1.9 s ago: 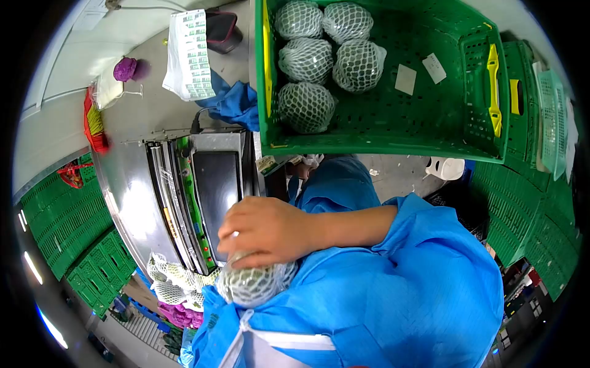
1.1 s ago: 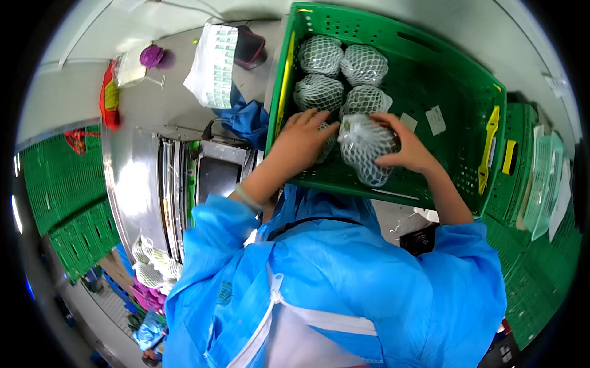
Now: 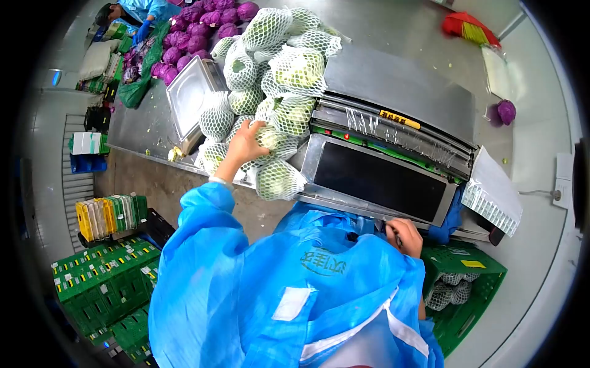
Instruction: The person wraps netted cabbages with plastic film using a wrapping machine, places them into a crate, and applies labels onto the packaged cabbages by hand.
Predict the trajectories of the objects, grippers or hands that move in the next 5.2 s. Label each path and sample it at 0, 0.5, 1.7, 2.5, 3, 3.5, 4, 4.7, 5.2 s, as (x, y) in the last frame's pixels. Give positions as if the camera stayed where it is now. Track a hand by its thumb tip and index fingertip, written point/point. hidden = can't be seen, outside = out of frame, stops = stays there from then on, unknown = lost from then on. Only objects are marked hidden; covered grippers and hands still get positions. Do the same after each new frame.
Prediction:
netted green cabbage: (274, 141) (333, 65) (445, 77) (413, 131) (392, 191) (375, 199) (352, 262) (459, 320) (449, 308)
clear plastic film: (378, 133) hidden (434, 104) (407, 126) (395, 138) stops
left hand: (265, 150)/(262, 124) (318, 82)/(306, 58) (369, 32)/(374, 46) (407, 115)/(400, 120) (355, 178)/(355, 191) (365, 187)/(366, 182) (405, 245)/(395, 246) (458, 324)/(469, 300) (450, 259)/(463, 236)
right hand: (391, 228)/(393, 224) (355, 138)/(377, 104) (510, 138)/(503, 134) (437, 142)/(435, 145) (420, 197)/(416, 212) (403, 196)/(397, 193) (377, 258)/(377, 250) (445, 327)/(464, 328) (447, 307)/(451, 314)

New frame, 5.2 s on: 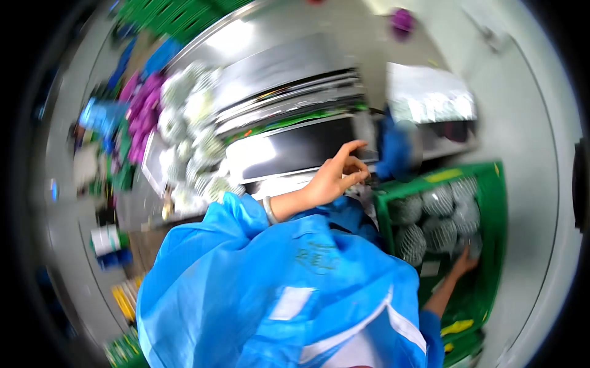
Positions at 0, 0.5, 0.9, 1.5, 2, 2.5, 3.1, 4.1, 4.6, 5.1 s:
netted green cabbage: (209, 147) (216, 142) (208, 146) (273, 73) (273, 71) (273, 71) (261, 105) (296, 163) (254, 223) (344, 245)
clear plastic film: (287, 111) (287, 111) (287, 111) (287, 111) (288, 113) (275, 66) (267, 96) (289, 113) stops
left hand: (361, 175)/(361, 144) (214, 147)/(200, 133) (186, 151)/(184, 143) (234, 82)/(236, 75) (241, 113)/(238, 117) (235, 56)/(239, 58) (238, 94)/(249, 92) (275, 155)/(274, 152) (287, 182)/(284, 190) (341, 216)/(357, 212)
right hand: (466, 245)/(478, 252) (390, 154)/(397, 139) (252, 150)/(248, 146) (261, 67)/(274, 49) (314, 92)/(324, 92) (290, 40)/(293, 43) (261, 95)/(283, 91) (306, 143)/(308, 150) (252, 199)/(251, 193) (355, 289)/(381, 250)

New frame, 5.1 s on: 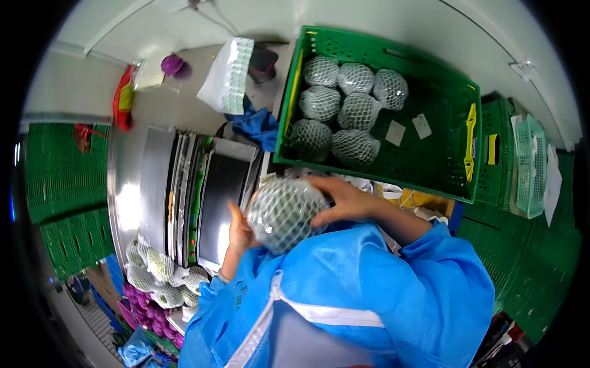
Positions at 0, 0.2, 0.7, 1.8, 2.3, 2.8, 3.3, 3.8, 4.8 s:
netted green cabbage: (287, 215) (356, 140) (394, 122) hidden hidden hidden hidden hidden (394, 123)
netted green cabbage: (229, 287) (229, 287) (229, 287) (149, 242) (143, 200) (143, 200) (139, 194) (155, 224) (204, 226)
clear plastic film: (192, 201) (192, 201) (192, 201) (192, 201) (192, 201) (170, 208) (167, 190) hidden hidden
left hand: (246, 207)/(267, 190) (336, 144)/(334, 123) (284, 183)/(279, 174) (143, 257)/(146, 250) (152, 240)/(150, 242) (147, 254)/(153, 257) (137, 202)/(139, 196) (151, 230)/(170, 221) (208, 225)/(204, 223)
right hand: (312, 228)/(293, 184) (371, 168)/(381, 121) (394, 130)/(402, 110) (158, 257)/(138, 231) (160, 176)/(154, 159) (158, 167)/(162, 167) (145, 176)/(151, 167) (158, 220)/(170, 205) (204, 204)/(205, 209)

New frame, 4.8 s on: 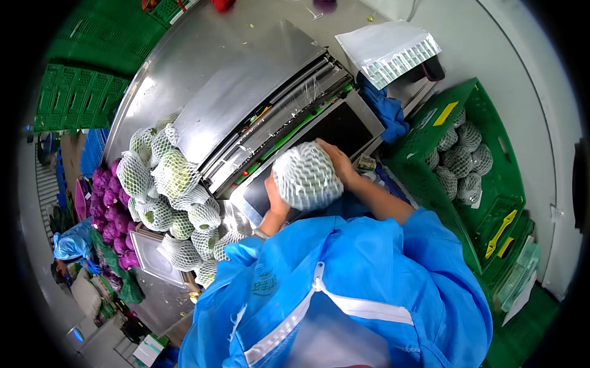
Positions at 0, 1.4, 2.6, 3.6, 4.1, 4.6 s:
netted green cabbage: (307, 177) (488, 223) (472, 198) stops
netted green cabbage: (175, 174) hidden (167, 193) (211, 105) (207, 110) (213, 107)
clear plastic film: hidden hidden (249, 140) (249, 140) (247, 143) (229, 119)
left hand: (290, 172)/(285, 167) (480, 208)/(492, 199) (191, 200)/(160, 186) (204, 146)/(179, 134) (210, 184)/(214, 192) (192, 118)/(192, 118)
right hand: (314, 150)/(310, 155) (497, 232)/(498, 208) (400, 202)/(398, 198) (261, 102)/(241, 73) (290, 94)/(300, 97) (222, 83)/(228, 79)

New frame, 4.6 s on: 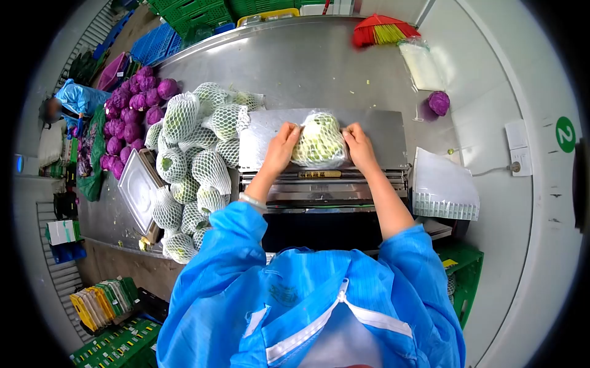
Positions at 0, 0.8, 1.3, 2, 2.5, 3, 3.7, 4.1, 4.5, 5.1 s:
netted green cabbage: (319, 141) (327, 235) (326, 242) (312, 325) (387, 342) (445, 342) hidden hidden hidden hidden
netted green cabbage: (181, 117) (181, 117) (181, 117) (181, 117) (181, 117) (181, 117) (181, 117) (189, 112) (274, 119) (329, 148)
clear plastic film: (320, 161) (327, 199) (324, 189) stops
left hand: (298, 134)/(296, 130) (297, 229)/(309, 237) (294, 227)/(289, 229) (345, 295)/(333, 294) (369, 314)/(366, 298) (433, 350)/(450, 337) (256, 183)/(238, 167) (193, 128)/(172, 111) (256, 148)/(242, 118) (269, 183)/(260, 184)
right hand: (342, 133)/(347, 133) (354, 242)/(360, 251) (362, 233)/(365, 239) (316, 318)/(315, 310) (384, 365)/(392, 335) (443, 346)/(446, 343) (454, 314)/(462, 315) (372, 266)/(373, 260) (332, 203)/(340, 176) (385, 194)/(394, 190)

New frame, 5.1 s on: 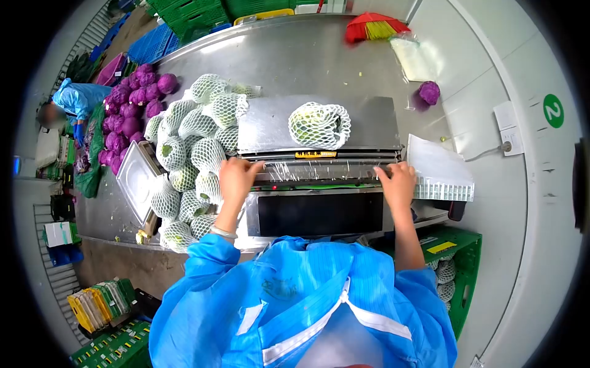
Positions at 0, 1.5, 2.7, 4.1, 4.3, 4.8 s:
netted green cabbage: (319, 126) (327, 212) (332, 330) (449, 319) (444, 343) hidden
left hand: (262, 163)/(253, 164) (299, 210)/(308, 219) (348, 284)/(341, 283) (382, 324)/(376, 315) (374, 319)/(364, 309) (289, 276)/(290, 268)
right hand: (376, 169)/(386, 165) (346, 217)/(353, 219) (341, 307)/(337, 300) (446, 319)/(452, 316) (399, 309)/(395, 304) (321, 265)/(323, 264)

